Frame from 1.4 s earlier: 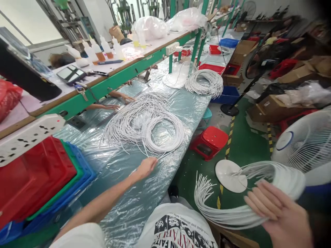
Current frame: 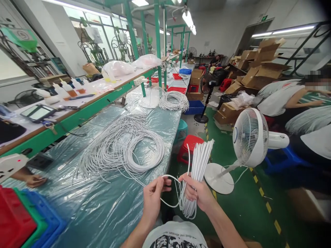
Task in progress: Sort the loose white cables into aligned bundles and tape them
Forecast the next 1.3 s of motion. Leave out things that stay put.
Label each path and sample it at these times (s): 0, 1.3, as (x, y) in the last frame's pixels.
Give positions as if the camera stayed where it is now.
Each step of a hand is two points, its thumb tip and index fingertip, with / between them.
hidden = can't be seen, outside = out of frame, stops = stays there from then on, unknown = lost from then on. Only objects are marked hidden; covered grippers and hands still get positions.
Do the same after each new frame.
left hand: (162, 179)/(169, 180) (173, 186)/(176, 197)
right hand: (184, 173)/(180, 181) (179, 174)/(174, 175)

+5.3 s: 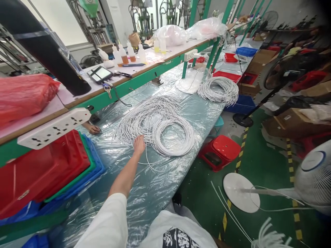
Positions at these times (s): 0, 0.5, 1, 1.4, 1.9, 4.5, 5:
large bundle of white cables: hidden hidden outside outside (309, 239) hidden (257, 202)
left hand: (143, 143)/(143, 136) (150, 146)/(151, 149) unknown

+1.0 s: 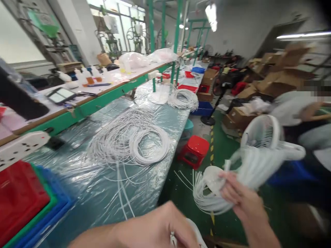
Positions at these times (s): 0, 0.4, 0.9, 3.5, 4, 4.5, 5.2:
large bundle of white cables: (246, 178) (230, 186) (223, 187) hidden (201, 176) (196, 178) (195, 176)
right hand: (227, 174)/(221, 177) (218, 175)/(212, 181) (207, 178)/(205, 186) unknown

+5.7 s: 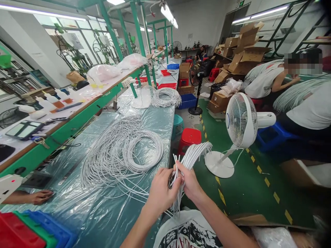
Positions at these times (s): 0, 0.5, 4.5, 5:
left hand: (179, 177)/(179, 174) (176, 178)/(180, 177) (128, 173)/(125, 171) (118, 181)/(118, 183)

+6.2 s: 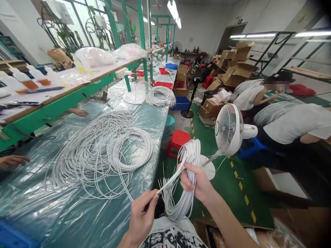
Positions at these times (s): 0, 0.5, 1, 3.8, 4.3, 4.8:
large bundle of white cables: (189, 178) (188, 176) (186, 180) hidden hidden (209, 167)
left hand: (157, 197)/(162, 194) (165, 193)/(168, 201) (158, 194)/(157, 205) (115, 228)/(116, 219) (125, 209)/(126, 210) (126, 222)/(128, 219)

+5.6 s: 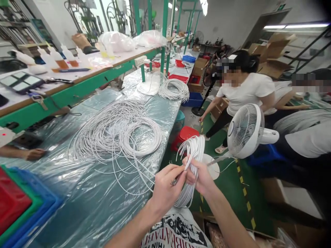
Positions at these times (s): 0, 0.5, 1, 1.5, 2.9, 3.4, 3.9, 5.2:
large bundle of white cables: (192, 171) (188, 169) (189, 172) (203, 174) (199, 162) (210, 160) (238, 190) (208, 167)
small bunch of white cables: hidden hidden hidden hidden hidden hidden (330, 159) (203, 134)
left hand: (184, 172)/(189, 169) (182, 162)/(185, 163) (180, 171)/(180, 155) (196, 170)/(193, 176) unknown
right hand: (188, 155)/(185, 166) (185, 151)/(184, 167) (186, 152)/(183, 162) (200, 153)/(198, 164) (192, 145)/(187, 149) (203, 144)/(200, 148) (244, 137)/(233, 154) (203, 161)/(188, 165)

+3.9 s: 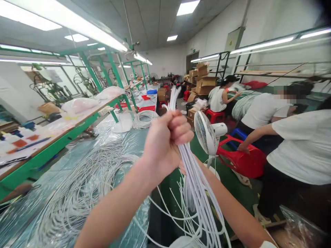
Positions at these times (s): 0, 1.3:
large bundle of white cables: (190, 189) (172, 181)
small bunch of white cables: (184, 148) (147, 156)
left hand: (171, 113)/(176, 117) (149, 128)/(145, 137)
right hand: (180, 145)/(179, 160) (162, 178)/(158, 187)

